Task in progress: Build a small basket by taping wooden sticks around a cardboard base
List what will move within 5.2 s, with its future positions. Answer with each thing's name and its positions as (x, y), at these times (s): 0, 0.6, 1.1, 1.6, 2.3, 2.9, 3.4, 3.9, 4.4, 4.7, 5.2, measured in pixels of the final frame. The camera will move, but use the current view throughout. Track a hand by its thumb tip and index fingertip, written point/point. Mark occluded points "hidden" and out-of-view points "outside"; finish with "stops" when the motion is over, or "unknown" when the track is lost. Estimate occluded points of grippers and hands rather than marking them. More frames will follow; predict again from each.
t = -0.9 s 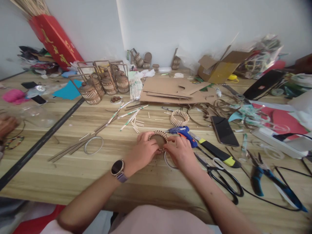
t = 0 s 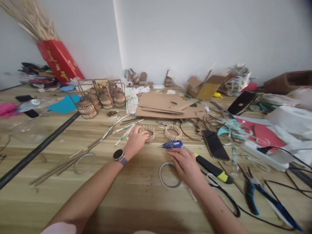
round stick basket with cardboard base: (173, 133) (173, 133) (173, 133) (173, 133) (173, 133) (173, 133) (170, 132) (160, 141) (143, 167) (155, 170) (155, 172)
roll of white double-sided tape: (171, 175) (171, 175) (171, 175) (171, 175) (171, 175) (171, 175) (171, 175) (171, 175) (174, 165) (170, 159) (170, 159)
long brown cardboard strip: hidden hidden hidden hidden hidden hidden (213, 89) (173, 123) (178, 169) (172, 164) (160, 149)
curved brown cardboard strip: hidden hidden (208, 120) (181, 150) (159, 182) (201, 143) (205, 158) stops
right hand: (173, 157)/(167, 155) (201, 131)/(203, 128) (208, 116)/(210, 113) (186, 147)/(182, 152) (203, 121)/(201, 119) unknown

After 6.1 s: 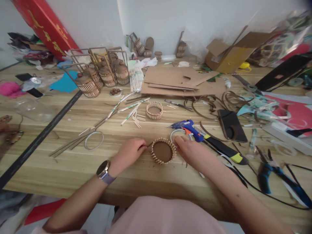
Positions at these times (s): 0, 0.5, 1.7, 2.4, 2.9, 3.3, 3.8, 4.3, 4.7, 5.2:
round stick basket with cardboard base: (163, 151) (164, 155) (163, 150) (159, 141) stops
long brown cardboard strip: (160, 138) (163, 137) (161, 134) (171, 119) (159, 147) (159, 165) (169, 172) (180, 171) (181, 175) (184, 177)
left hand: (145, 147)/(146, 150) (150, 160)/(154, 144) (152, 155)/(153, 150) (158, 134)/(154, 123) (166, 157)/(166, 149) (161, 163)/(162, 163) (144, 163)/(142, 162) (151, 168)/(157, 169) stops
right hand: (181, 148)/(176, 147) (178, 164)/(175, 165) (175, 160)/(169, 140) (169, 146)/(166, 139) (168, 167)/(171, 175) (176, 177)/(179, 188) (207, 182)/(213, 197) (213, 175)/(220, 188) (212, 180)/(219, 191) (219, 165)/(216, 166)

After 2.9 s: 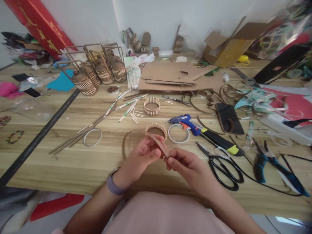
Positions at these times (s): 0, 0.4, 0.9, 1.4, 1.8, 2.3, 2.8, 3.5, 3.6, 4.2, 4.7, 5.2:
roll of white double-sided tape: (178, 133) (178, 133) (178, 133) (178, 133) (178, 133) (178, 133) (178, 134) (178, 155) (176, 155) (169, 154) (171, 156) (173, 170)
long brown cardboard strip: (155, 140) (156, 158) (167, 165) (178, 164) (179, 167) (181, 169) (177, 168) (171, 165) (171, 165) (173, 149) (190, 155) (175, 149)
left hand: (162, 149)/(162, 141) (158, 155)/(159, 156) (142, 157)/(140, 156) (150, 161)/(155, 163) (151, 163)/(154, 164) (150, 164)/(154, 164) (155, 165)/(157, 168) (162, 164)/(159, 169) (163, 165)/(161, 169) (158, 157)/(160, 163) (159, 155)/(160, 163) (164, 148)/(165, 163)
right hand: (164, 159)/(167, 166) (172, 168)/(176, 178) (203, 173)/(209, 186) (210, 166)/(216, 178) (208, 171)/(216, 181) (215, 157)/(213, 158) (180, 143)/(179, 144) (180, 161)/(182, 165) (180, 162)/(181, 166) (186, 165)/(182, 161) (203, 145)/(202, 140) (180, 193)/(181, 187)

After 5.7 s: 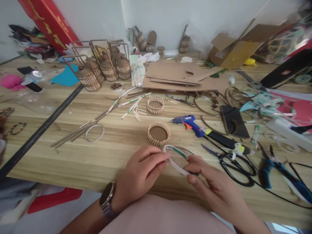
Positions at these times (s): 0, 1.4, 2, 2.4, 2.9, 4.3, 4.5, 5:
roll of white double-sided tape: (179, 161) (227, 180) (195, 187) (189, 185) (172, 178) stops
long brown cardboard strip: (178, 148) (192, 163) (171, 163) (165, 163) (171, 162) (175, 168) stops
left hand: (163, 164)/(171, 157) (157, 160)/(159, 163) (153, 179)/(158, 170) (154, 184)/(158, 170) (154, 185)/(157, 172) (153, 185)/(155, 174) stops
right hand: (187, 175)/(184, 178) (219, 162)/(222, 170) (179, 163)/(186, 169) (171, 166)/(181, 169) (160, 162)/(163, 165) (160, 162)/(163, 168) stops

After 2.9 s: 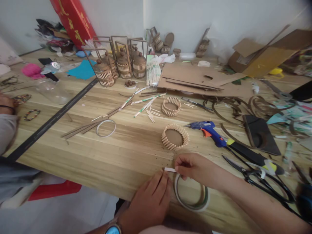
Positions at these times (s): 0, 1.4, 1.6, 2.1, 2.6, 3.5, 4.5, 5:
roll of white double-sided tape: (191, 190) (192, 192) (192, 191) (192, 191) (191, 188) (223, 192) stops
long brown cardboard strip: (188, 170) (192, 178) (192, 178) (191, 179) (192, 179) (190, 173) stops
left hand: (167, 194)/(170, 180) (166, 195)/(168, 182) (166, 195)/(167, 182) (166, 194)/(168, 182) (168, 191)/(169, 177) (168, 181)/(170, 171) stops
right hand: (175, 169)/(178, 172) (174, 169)/(178, 176) (174, 169)/(178, 176) (174, 169)/(179, 176) (173, 168)/(176, 172) (194, 174)/(207, 181) (197, 172)/(202, 178) (196, 171)/(199, 177)

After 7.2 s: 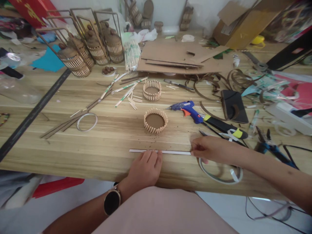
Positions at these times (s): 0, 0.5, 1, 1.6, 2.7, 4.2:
roll of white double-sided tape: (220, 169) (219, 167) (210, 168) (223, 171) (219, 164) (220, 154)
long brown cardboard strip: (166, 152) (166, 152) (160, 152) (159, 152) (159, 152) (121, 146)
left hand: (157, 158)/(160, 152) (162, 160)/(163, 154) (173, 166)/(173, 163) (175, 160)/(178, 155) (192, 159)/(189, 155) (174, 128)/(175, 134)
right hand: (191, 153)/(199, 157) (192, 153)/(200, 160) (186, 154)/(195, 162) (199, 157)/(205, 162) (203, 155)/(207, 158) (206, 163)/(200, 167)

